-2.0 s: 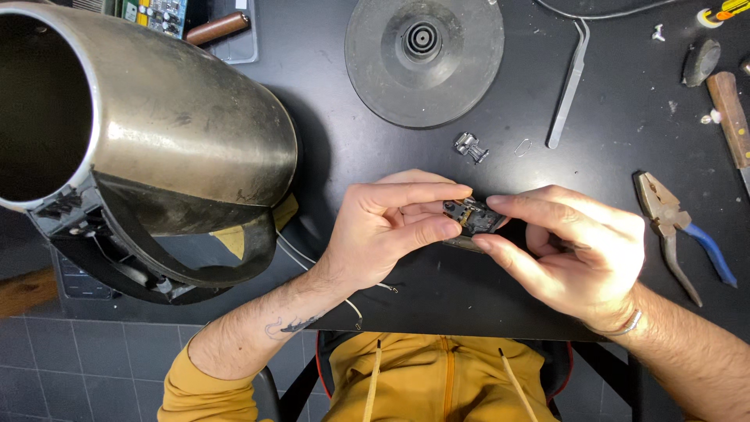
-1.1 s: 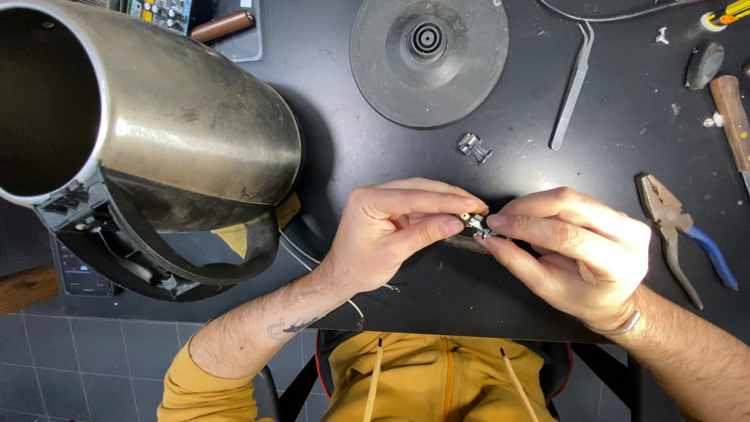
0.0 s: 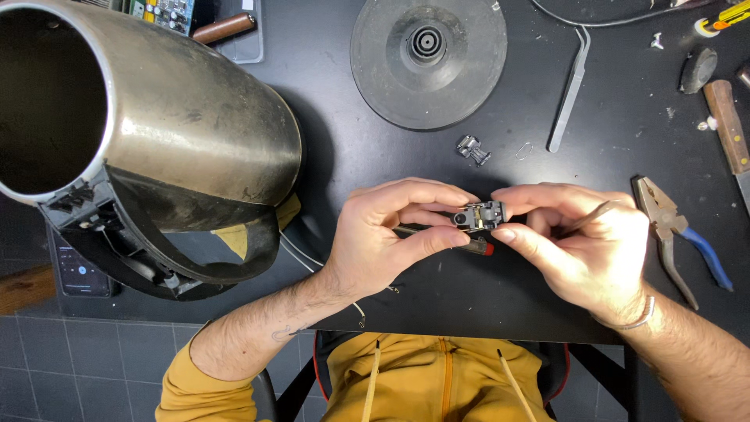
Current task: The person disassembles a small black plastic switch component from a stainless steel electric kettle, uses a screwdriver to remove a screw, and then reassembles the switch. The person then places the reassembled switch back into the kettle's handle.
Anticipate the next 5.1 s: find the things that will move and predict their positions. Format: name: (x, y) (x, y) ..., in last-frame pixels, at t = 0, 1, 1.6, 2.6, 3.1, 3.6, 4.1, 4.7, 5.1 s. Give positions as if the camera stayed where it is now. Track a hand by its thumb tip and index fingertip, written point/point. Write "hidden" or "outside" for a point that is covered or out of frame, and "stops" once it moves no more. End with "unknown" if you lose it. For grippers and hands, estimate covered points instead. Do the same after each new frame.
small black plastic switch: (480, 217) (483, 234) (483, 236) (478, 227) (457, 208) (465, 219) (464, 221) (466, 230) (466, 242)
flathead screwdriver with red handle: (588, 218) (555, 224) (552, 226) (592, 235) (492, 228) (484, 226) (484, 228) (483, 234) hidden
left hand: (465, 237)/(467, 203) (467, 247)/(470, 233) (468, 247)/(468, 233) (475, 255)/(473, 213) (440, 212)/(467, 180) (454, 224)/(477, 189) (454, 229)/(476, 200) (453, 235)/(480, 214) (462, 254)/(483, 223)
right hand: (499, 224)/(505, 195) (502, 231)/(484, 201) (500, 231)/(480, 205) (498, 231)/(504, 203) (511, 235)/(508, 260) (491, 236)/(481, 253) (492, 237)/(485, 249) (491, 241)/(486, 256) (490, 254)/(487, 262)

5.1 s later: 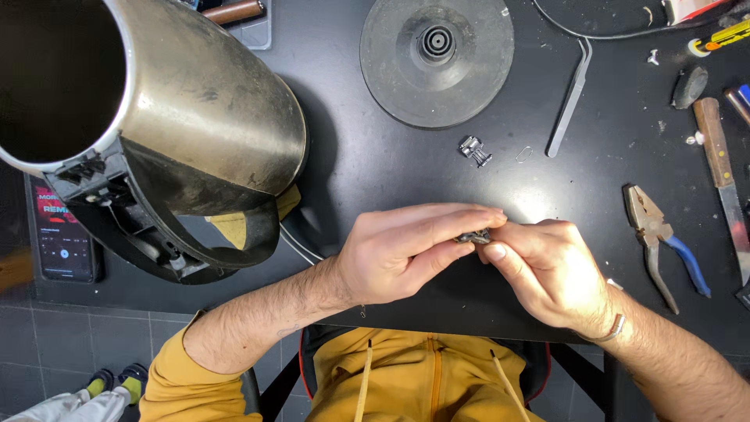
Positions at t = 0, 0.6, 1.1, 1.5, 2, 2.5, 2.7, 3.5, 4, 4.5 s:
small black plastic switch: (473, 236) (473, 239) (481, 251) (480, 256) (479, 260) (478, 264) (478, 264) hidden hidden (484, 282)
left hand: (469, 247)/(491, 217) (464, 248)/(486, 225) (468, 258)/(494, 236) (467, 262)/(495, 242) (468, 273)/(496, 256) (469, 271)/(492, 253) (469, 271)/(491, 252) (468, 277)/(488, 261) (464, 279)/(490, 257) (460, 333)/(470, 299)
right hand: (492, 249)/(487, 258) (488, 250)/(493, 267) (492, 258)/(487, 255) (494, 258)/(490, 261) (492, 264)/(481, 261) (490, 261)/(479, 248) (493, 261)/(477, 240) (489, 260)/(477, 254) (489, 266)/(484, 254) (482, 274)/(513, 221)

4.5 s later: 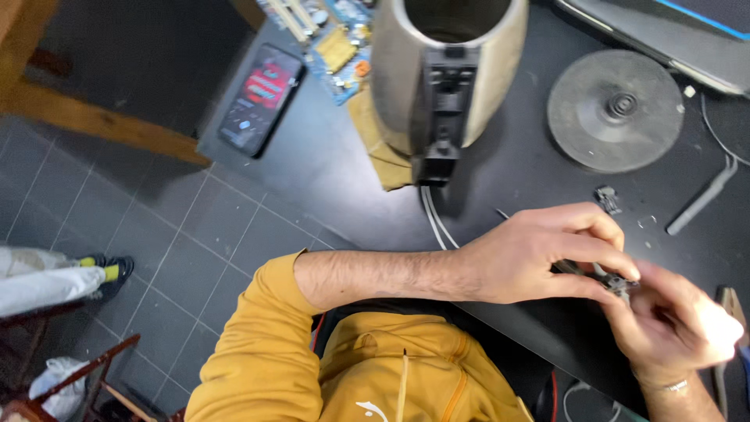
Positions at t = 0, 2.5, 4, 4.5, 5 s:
small black plastic switch: (616, 284) (632, 241) stops
flathead screwdriver with red handle: hidden hidden (686, 293) (672, 284) (668, 279)
left hand: (610, 297)/(634, 272) (399, 247)/(403, 237) (618, 254)/(642, 232) (624, 250)/(632, 228) (623, 244)/(628, 229)
right hand: (593, 290)/(643, 258) (629, 253)/(654, 234) (621, 251)/(642, 229) (615, 251)/(629, 226) (633, 251)/(628, 224)

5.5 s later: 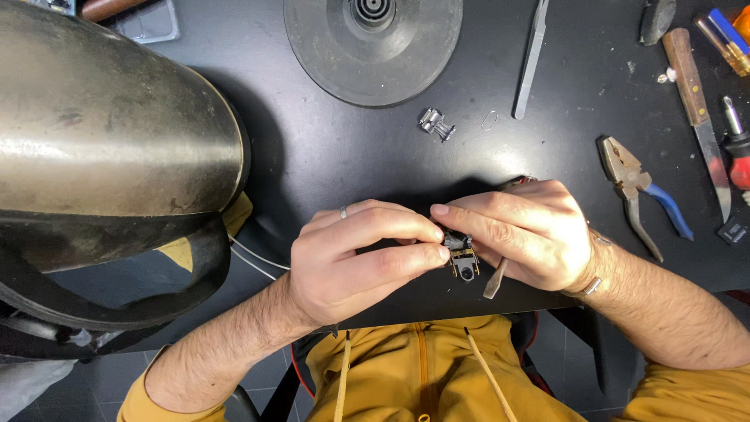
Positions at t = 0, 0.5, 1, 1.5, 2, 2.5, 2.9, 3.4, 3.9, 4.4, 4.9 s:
small black plastic switch: (461, 254) (464, 255) (463, 253) (459, 238) (455, 233) (450, 223) (441, 210) (448, 214) stops
flathead screwdriver with red handle: (503, 263) (500, 262) (499, 260) (532, 236) (532, 235) (536, 238) (536, 245) (539, 244) stops
left hand: (435, 250)/(441, 256) (444, 256)/(442, 255) (442, 254)/(443, 255) (451, 265)/(445, 226) (444, 247)/(448, 222) (437, 234)/(439, 226) (426, 222)/(428, 213) (432, 230)/(438, 218) stops
right hand: (474, 238)/(440, 208) (469, 236)/(439, 206) (463, 240)/(439, 208) (469, 205)/(460, 197) (467, 205)/(459, 199) (468, 201)/(469, 189) (467, 207)/(466, 195) (456, 234)/(467, 204) (462, 234)/(470, 201) stops

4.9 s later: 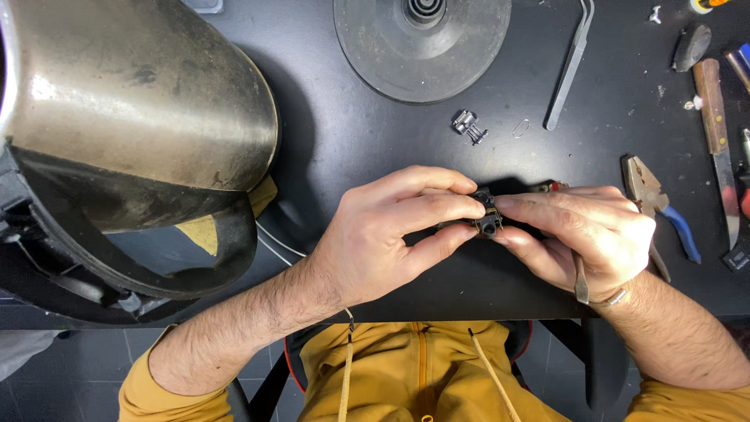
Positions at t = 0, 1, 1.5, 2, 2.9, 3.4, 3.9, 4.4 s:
small black plastic switch: (486, 213) (488, 217) (488, 217) (488, 216) (484, 217) (481, 214) (485, 218) (468, 200)
flathead screwdriver with red handle: (575, 250) (576, 249) (576, 248) (576, 248) (575, 249) (573, 247) (573, 248) (564, 215)
left hand: (468, 227)/(480, 211) (470, 229)/(482, 218) (470, 230)/(480, 216) (471, 230)/(479, 209) (475, 238)/(477, 206) (476, 242)/(477, 210) (479, 245)/(481, 217) (468, 233)/(466, 208)
right hand: (498, 231)/(503, 202) (499, 225)/(503, 203) (499, 226)/(503, 203) (499, 227)/(504, 203) (497, 224)/(504, 203) (490, 225)/(503, 204) (499, 223)/(502, 205) (505, 193)/(508, 177)

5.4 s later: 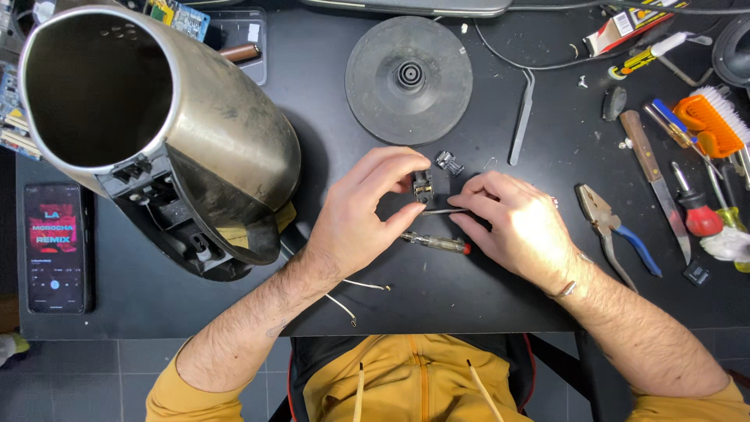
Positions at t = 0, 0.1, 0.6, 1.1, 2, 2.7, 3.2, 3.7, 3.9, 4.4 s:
small black plastic switch: (423, 186) (425, 188) (414, 187) (406, 195) hidden (416, 200) (416, 199) (402, 191) stops
flathead screwdriver with red handle: (462, 210) (463, 210) (481, 207) (481, 207) (481, 207) (481, 207) (517, 206) (588, 205) (613, 176) (614, 163)
clear tester screwdriver with red cap: (429, 240) (429, 240) (429, 240) (429, 240) (429, 240) (449, 252) (521, 234) (576, 227) (597, 198) (583, 162)
left hand: (421, 200)/(430, 164) (423, 202)/(432, 164) (416, 205)/(420, 174) (407, 206)/(424, 183) (395, 194)/(420, 175) (409, 189)/(438, 183) (411, 188)/(426, 178) (407, 200)/(412, 169) (392, 204)/(401, 164) (384, 199)/(402, 174)
right hand: (457, 213)/(457, 202) (458, 213)/(458, 199) (498, 170)/(493, 163) (501, 178)/(501, 158) (501, 168)/(504, 168) (462, 247)/(469, 244) (536, 246)/(546, 239) (585, 251)/(596, 249) (605, 226)/(618, 221) (518, 185)/(519, 179)

